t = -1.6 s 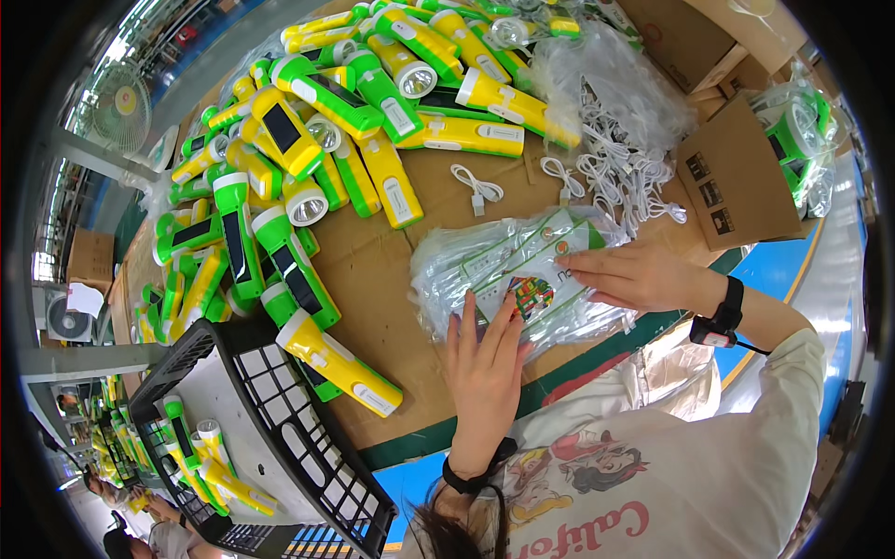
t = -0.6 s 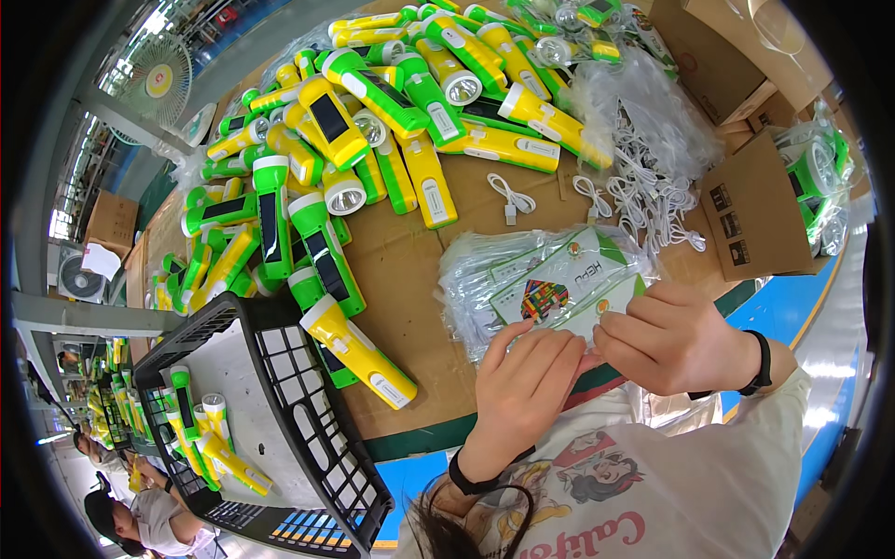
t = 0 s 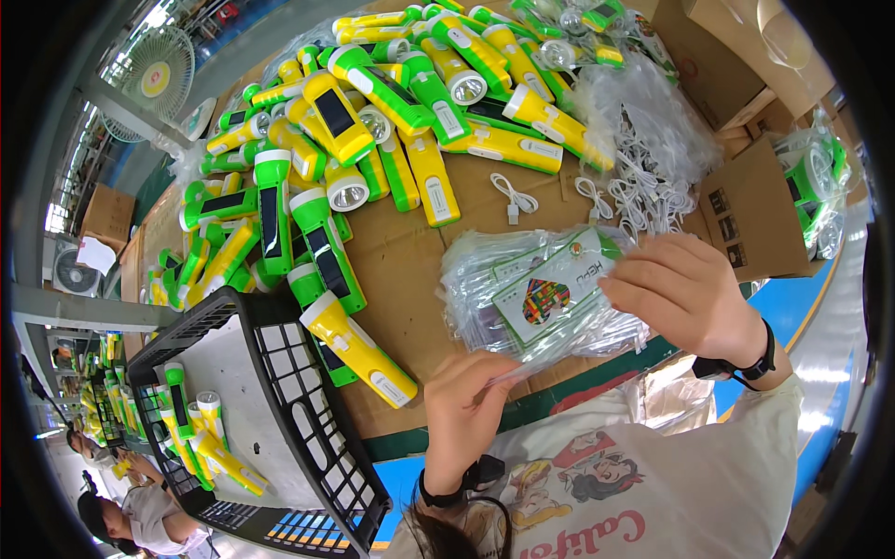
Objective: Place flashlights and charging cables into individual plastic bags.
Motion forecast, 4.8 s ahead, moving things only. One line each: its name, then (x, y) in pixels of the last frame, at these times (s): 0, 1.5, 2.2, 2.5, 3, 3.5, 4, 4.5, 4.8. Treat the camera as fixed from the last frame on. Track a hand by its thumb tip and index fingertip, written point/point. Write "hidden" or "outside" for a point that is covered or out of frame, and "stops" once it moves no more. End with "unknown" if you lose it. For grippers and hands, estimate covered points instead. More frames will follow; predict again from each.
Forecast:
yellow and green solar flashlight: (337, 116) (337, 116) (337, 116) (347, 109) (366, 123) (559, 362) (525, 321) (497, 320) (526, 329)
clear printed plastic bag: (566, 333) (494, 407) (502, 427) (461, 421) (444, 391) (464, 308) (511, 295) (497, 315) (527, 329)
left hand: (511, 379)/(516, 370) (465, 442)/(464, 406) (430, 496)/(445, 478) (446, 502)/(446, 477) (460, 456)/(454, 447) (468, 406)/(475, 390) (494, 398)/(490, 395) (475, 370)/(465, 366) (471, 383)/(442, 362)
right hand: (629, 315)/(622, 299) (503, 358)/(510, 319) (450, 281)/(468, 278) (326, 111)/(356, 95) (350, 140)/(351, 92) (572, 380)/(517, 326) (546, 335)/(522, 319) (513, 300)/(503, 275) (512, 201)/(520, 178)

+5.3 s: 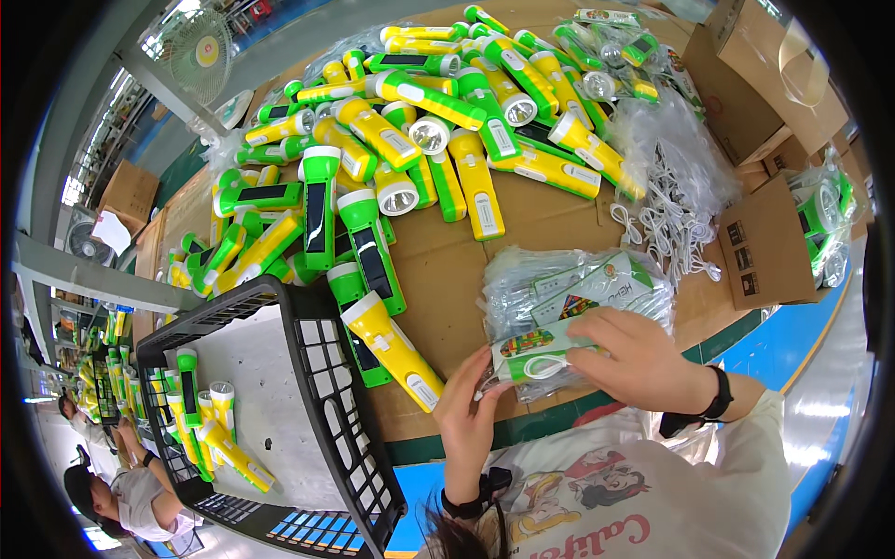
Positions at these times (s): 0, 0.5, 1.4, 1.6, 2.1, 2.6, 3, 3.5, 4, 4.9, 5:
yellow and green solar flashlight: (548, 356) (559, 347) (542, 384) (537, 394) (539, 386) (534, 385) (485, 399) (612, 149) (629, 108) stops
clear printed plastic bag: (548, 349) (549, 346) (497, 383) (530, 390) (533, 380) (528, 382) (475, 397) (626, 143) (634, 118) stops
coiled white charging cable: (545, 365) (561, 328) (565, 369) (566, 382) (567, 375) hidden hidden hidden hidden hidden hidden
left hand: (500, 383)/(488, 356) (481, 366)/(477, 372) (497, 405)/(492, 399) (404, 391)/(420, 386) (448, 348)/(453, 349) (483, 351)/(488, 359) (359, 395)/(384, 396) (542, 365)/(527, 318) (564, 383)/(572, 317) (567, 373)/(568, 318) (566, 372)/(567, 318)
right hand: (585, 373)/(583, 358) (586, 338)/(591, 327) (528, 437)/(548, 394) (626, 326)/(639, 318) (582, 350)/(599, 354) (521, 367)/(539, 352) (548, 412)/(553, 403) (700, 166)/(689, 176) (641, 318)/(631, 297) stops

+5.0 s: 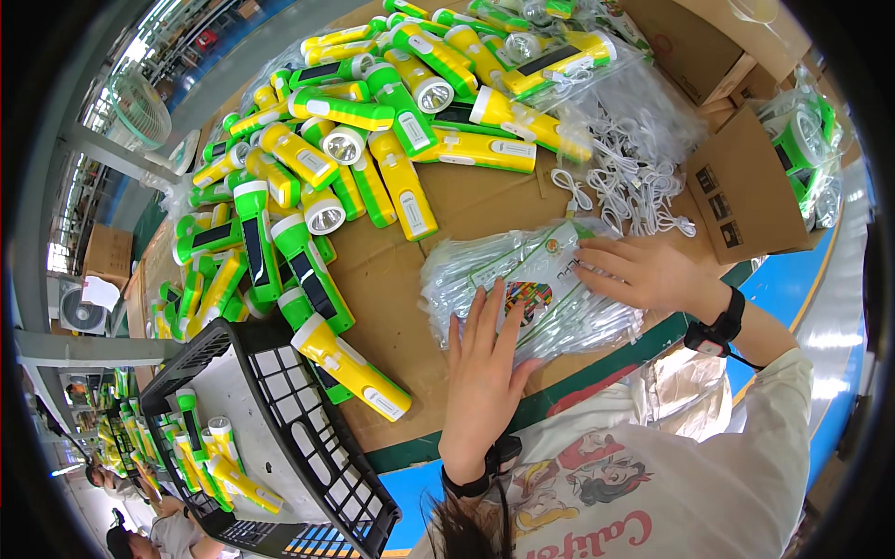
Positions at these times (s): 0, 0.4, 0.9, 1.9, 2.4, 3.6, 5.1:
yellow and green solar flashlight: (351, 368) (351, 368) (351, 368) (351, 368) (351, 368) (351, 368) (468, 361)
clear printed plastic bag: (541, 284) (534, 282) (521, 298) (473, 378) (445, 398) (351, 462) (424, 388)
left hand: (532, 361)/(521, 305) (535, 350)/(516, 299) (539, 361)/(536, 336) (483, 388)/(478, 378) (464, 387)/(454, 385) (370, 456)/(368, 458) (496, 419)/(499, 414)
right hand: (610, 287)/(588, 272) (598, 265)/(571, 248) (576, 357)/(567, 334) (524, 358)/(497, 335) (491, 395)/(485, 378) (462, 415)/(469, 388) (459, 411)/(431, 316)

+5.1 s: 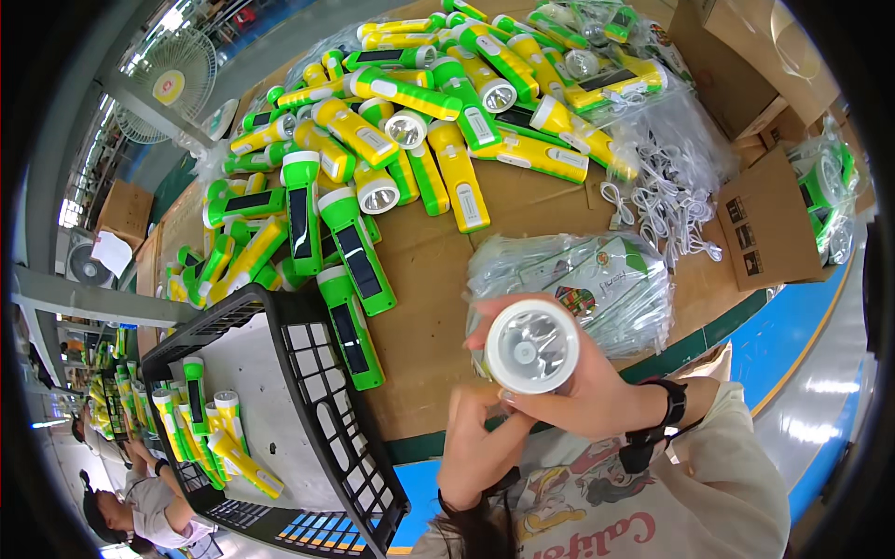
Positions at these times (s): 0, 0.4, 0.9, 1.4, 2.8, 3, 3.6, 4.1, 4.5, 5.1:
yellow and green solar flashlight: (524, 349) (534, 359) (527, 319) (506, 312) (505, 313) (505, 315) (503, 315) (494, 327) (513, 331) (552, 369)
clear printed plastic bag: (487, 370) (498, 341) (522, 305) (507, 309) (511, 315) (511, 315) (507, 314) (493, 312) (507, 322) (544, 367)
coiled white charging cable: (617, 204) (617, 204) (617, 204) (616, 202) (497, 322) (490, 313) (498, 312) (506, 312) (512, 312) hidden
left hand: (530, 414)/(538, 407) (520, 423)/(523, 412) (500, 415)/(492, 406) (485, 391)/(470, 387) (480, 379)/(455, 337) (476, 377)/(451, 339) (477, 371)/(454, 333) (435, 358)/(439, 337) (454, 373)/(456, 345) (401, 434)/(421, 430)
right hand: (509, 398)/(496, 302) (549, 381)/(520, 353) (528, 362)/(506, 347) (609, 234)/(608, 207) (504, 334)/(504, 302) (528, 322)/(521, 296) (513, 324)/(528, 302) (533, 331)/(531, 318) (532, 326)/(553, 301) (428, 456)/(440, 437)

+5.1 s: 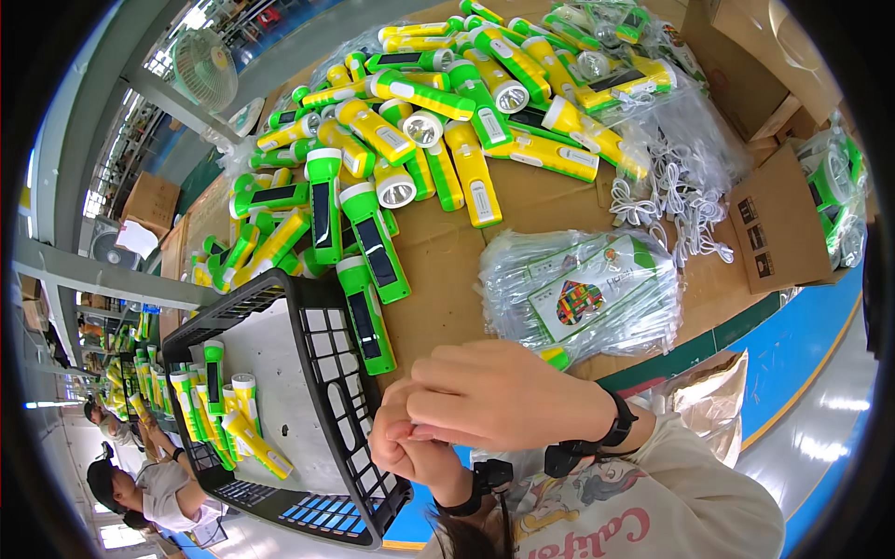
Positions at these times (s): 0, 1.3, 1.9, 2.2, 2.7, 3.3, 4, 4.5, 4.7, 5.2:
yellow and green solar flashlight: (551, 358) (441, 397) (537, 231) (558, 47) (547, 24) stops
clear printed plastic bag: (545, 358) (438, 398) (537, 228) (563, 44) (554, 24) stops
clear printed plastic bag: (592, 289) (592, 289) (592, 289) (592, 289) (603, 262) (608, 262) (568, 310) (523, 309) (515, 335) (469, 374)
left hand: (402, 413)/(423, 413) (286, 417)/(331, 413) (460, 332)/(411, 287) (591, 363)/(595, 309) (584, 350)/(591, 309) (604, 332)/(599, 303) (526, 363)/(526, 354) (523, 365)/(519, 354) (510, 376)/(510, 361) (452, 457)/(447, 445)
right hand: (425, 435)/(437, 417) (556, 415)/(561, 404) (647, 213)/(637, 241) (637, 98)/(624, 85) (639, 307)/(631, 283) (644, 317)/(639, 303) (622, 302)/(622, 286) (573, 317)/(574, 296) (559, 353)/(561, 333) (447, 196)/(443, 211)

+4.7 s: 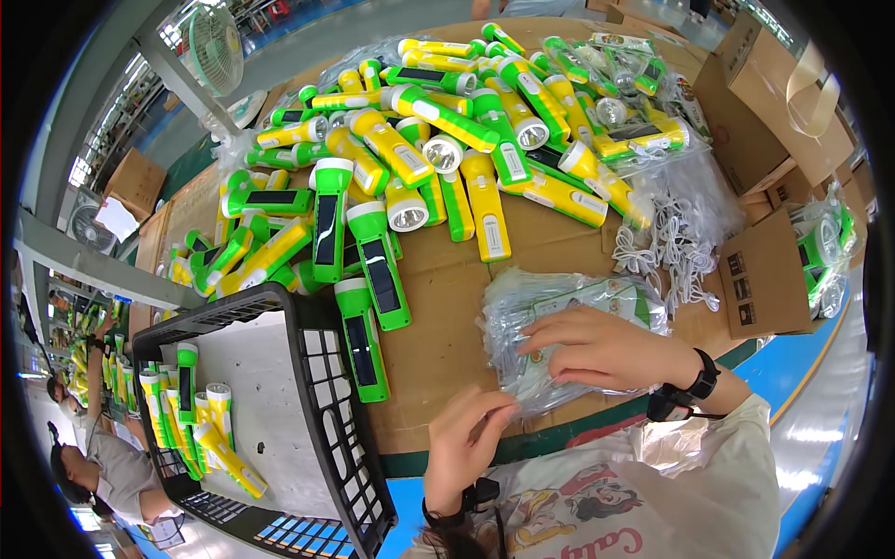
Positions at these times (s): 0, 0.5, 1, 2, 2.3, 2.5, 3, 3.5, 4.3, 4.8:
green and yellow solar flashlight: (379, 266) (379, 266) (395, 283) (565, 356) (577, 358) (565, 356) (565, 353) (537, 364) (467, 383) (630, 109)
clear printed plastic bag: (538, 377) (485, 410) (462, 433) (560, 350) (572, 351) (562, 351) (562, 346) (531, 354) (456, 382) (635, 100)
coiled white charging cable: hidden hidden hidden (630, 251) (630, 251) (630, 251) (618, 240) (542, 361) (620, 163) (637, 83)
left hand: (508, 410)/(511, 397) (452, 488)/(447, 476) (449, 488)/(447, 478) (525, 426)/(519, 416) (516, 423)/(525, 409) (507, 412)/(512, 403) (481, 390)/(483, 377) (474, 368)/(484, 365) (311, 402)/(348, 399) (508, 385)/(501, 371)
right hand: (560, 391)/(562, 372) (466, 230)/(453, 242) (385, 284)/(391, 266) (575, 373)/(558, 347) (607, 375)/(571, 346) (602, 335)/(593, 305) (637, 249)/(644, 229) (556, 369)/(549, 346) (574, 346)/(572, 338) (706, 126)/(700, 124)

